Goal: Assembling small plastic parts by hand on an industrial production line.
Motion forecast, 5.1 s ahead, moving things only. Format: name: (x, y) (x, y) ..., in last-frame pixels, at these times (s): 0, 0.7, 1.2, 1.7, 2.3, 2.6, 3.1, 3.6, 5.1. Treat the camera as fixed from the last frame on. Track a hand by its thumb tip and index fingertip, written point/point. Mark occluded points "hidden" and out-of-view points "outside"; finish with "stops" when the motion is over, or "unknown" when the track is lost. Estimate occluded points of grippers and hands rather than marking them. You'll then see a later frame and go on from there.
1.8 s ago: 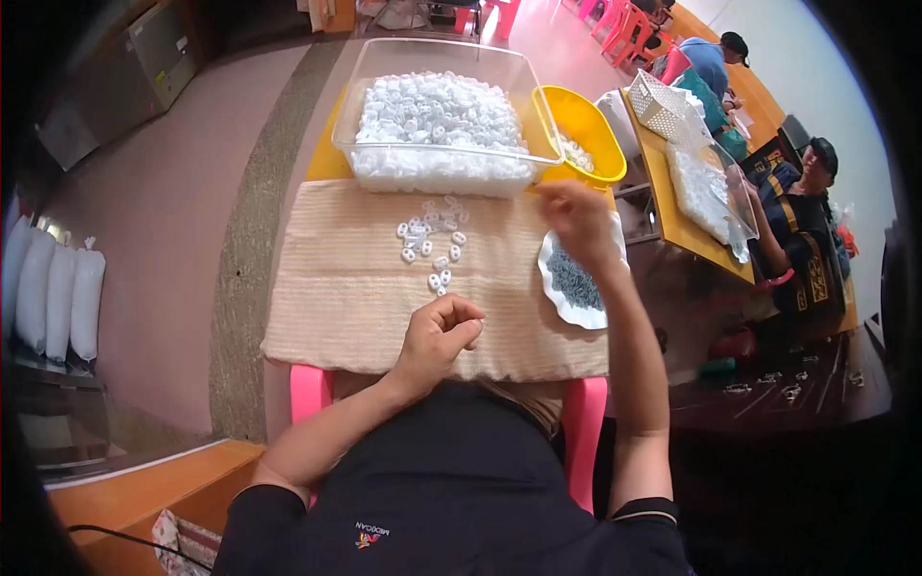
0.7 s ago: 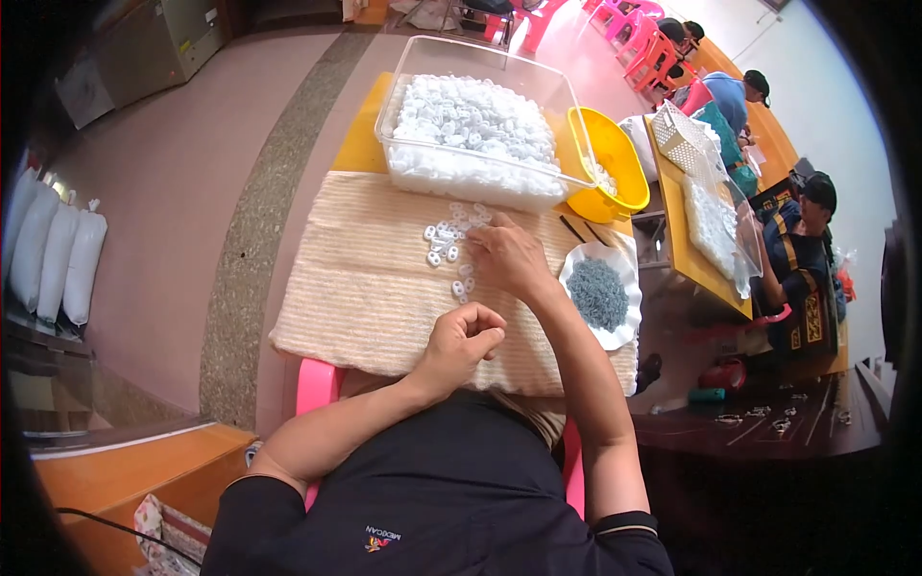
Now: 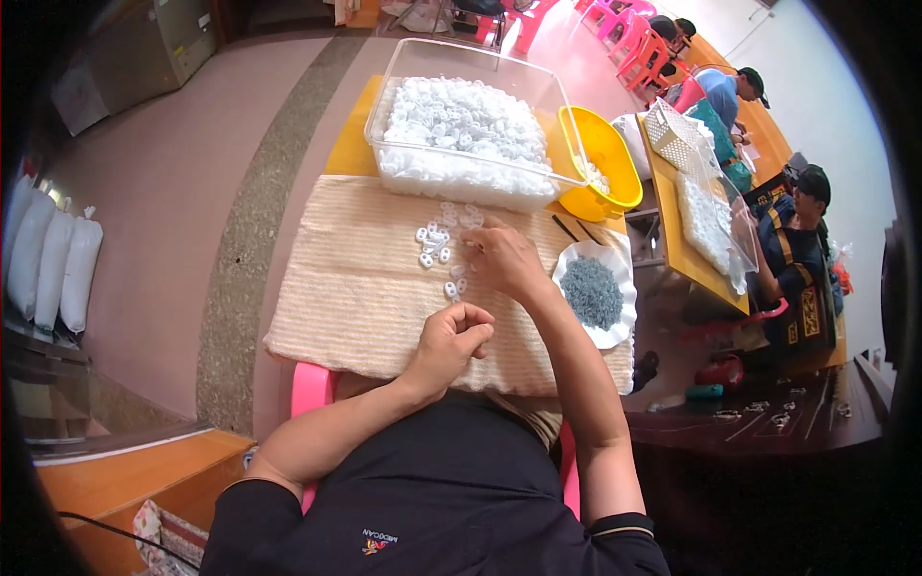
left hand: (490, 326)/(492, 321) (481, 309)/(481, 303) (471, 301)/(476, 297) (487, 319)/(492, 308) (489, 327)/(488, 321) unknown
right hand: (475, 251)/(470, 238) (482, 250)/(486, 247) (484, 300)/(479, 303) (493, 306)/(489, 306) (580, 339)/(589, 327) (576, 340)/(585, 328) (573, 344)/(581, 334) (575, 342)/(579, 337) (563, 351)/(564, 350)

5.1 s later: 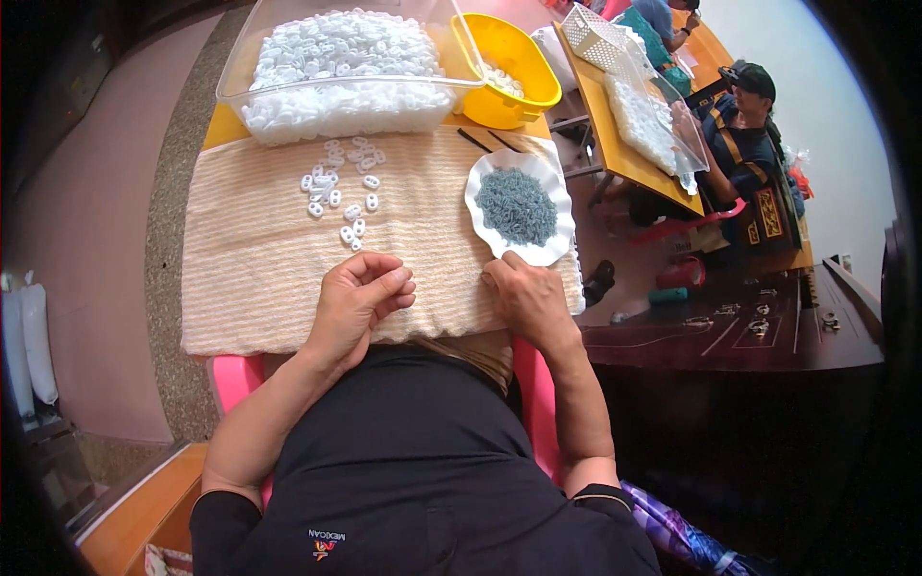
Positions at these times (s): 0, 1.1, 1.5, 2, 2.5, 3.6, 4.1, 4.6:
left hand: (400, 270)/(401, 265) (401, 271)/(401, 267) (403, 274)/(405, 265) (406, 277)/(409, 265) (408, 277)/(412, 267) (413, 284)/(417, 275) (412, 285)/(416, 275) (405, 277)/(408, 265)
right hand: (496, 278)/(498, 277) (473, 277)/(467, 270) (445, 274)/(439, 270) (426, 276)/(422, 271) (425, 276)/(422, 274) (424, 281)/(421, 282) (430, 285)/(423, 279) (426, 242)/(425, 228)

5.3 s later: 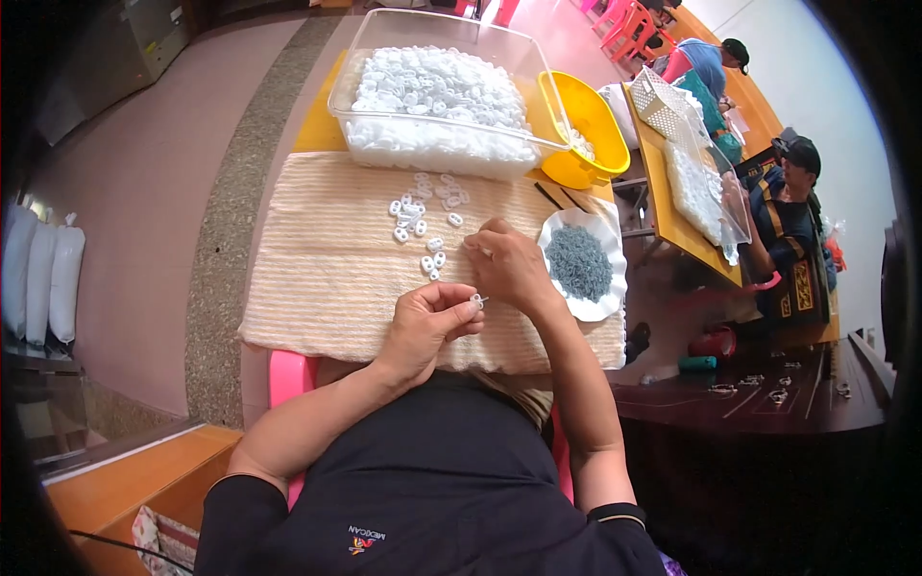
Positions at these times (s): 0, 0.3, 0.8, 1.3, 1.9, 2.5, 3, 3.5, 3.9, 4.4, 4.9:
right hand: (477, 252)/(474, 242) (460, 255)/(453, 241) (457, 256)/(451, 243) (469, 247)/(465, 245) (500, 265)/(495, 254) (486, 240)/(485, 226) (477, 257)/(482, 252) (493, 270)/(488, 259) (495, 272)/(493, 259) (500, 280)/(493, 263) (501, 287)/(494, 270)

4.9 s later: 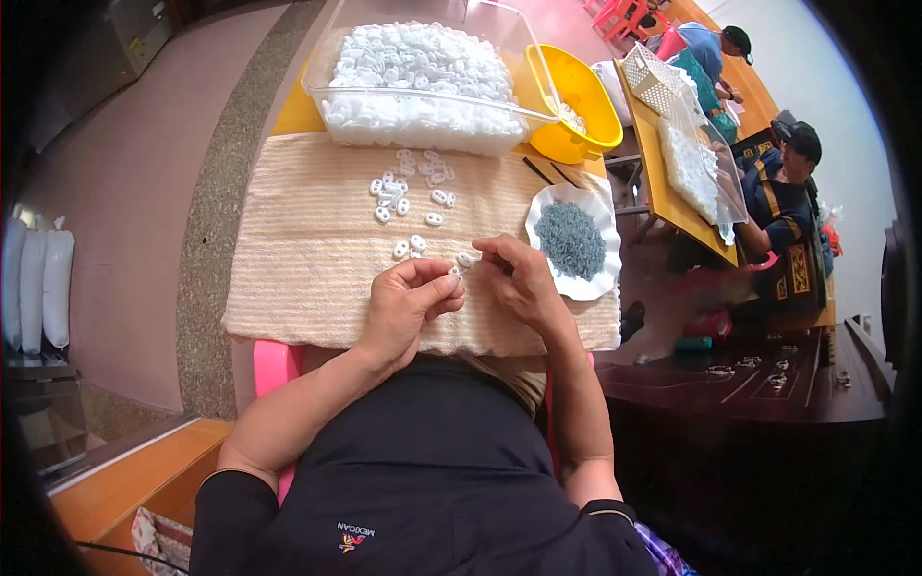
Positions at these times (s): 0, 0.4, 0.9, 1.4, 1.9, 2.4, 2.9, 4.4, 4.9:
right hand: (489, 267)/(482, 249) (474, 269)/(465, 255) (476, 271)/(471, 257) (476, 278)/(476, 255) (480, 271)/(475, 249) (492, 263)/(487, 250) (485, 267)/(481, 253) (479, 284)/(474, 262) (479, 284)/(471, 262)

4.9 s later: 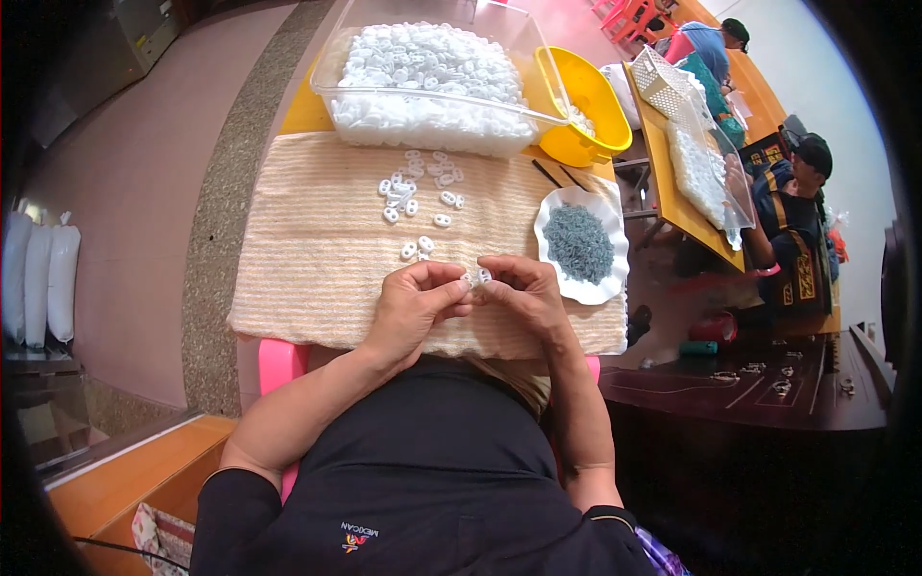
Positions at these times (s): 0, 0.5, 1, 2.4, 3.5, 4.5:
small translucent plastic housing: (470, 279) (472, 279) (470, 282) (477, 287) (477, 297) hidden
white oval two-hole plastic cap: (484, 275) (485, 275) (483, 278) (483, 285) (480, 295) hidden
left hand: (462, 282)/(462, 274) (463, 284)/(463, 275) (464, 284)/(466, 277) (468, 288)/(472, 282) (472, 293)/(474, 299) (500, 352)/(501, 346)
right hand: (487, 285)/(479, 263) (489, 285)/(480, 263) (486, 290)/(477, 269) (485, 295)/(476, 273) (481, 305)/(472, 286) (438, 256)/(432, 243)

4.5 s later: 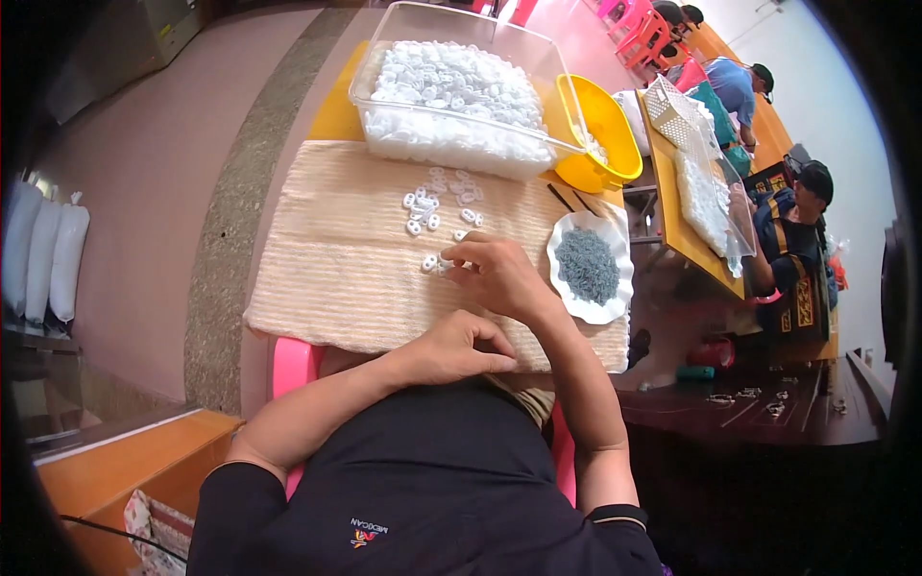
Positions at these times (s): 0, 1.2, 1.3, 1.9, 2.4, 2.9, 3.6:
small white plastic housing: (444, 269) (487, 304) (489, 305) (485, 295) (482, 293) (482, 293) (484, 303)
left hand: (508, 364)/(509, 359) (483, 303)/(489, 299) (482, 306)/(487, 302) (475, 296)/(478, 289) (467, 293)/(468, 288) (470, 293)/(471, 287) (474, 302)/(475, 294)
right hand: (454, 271)/(448, 258) (496, 306)/(489, 300) (497, 307)/(488, 301) (491, 301)/(483, 291) (484, 309)/(487, 292) (486, 308)/(494, 297) (568, 321)/(578, 303)

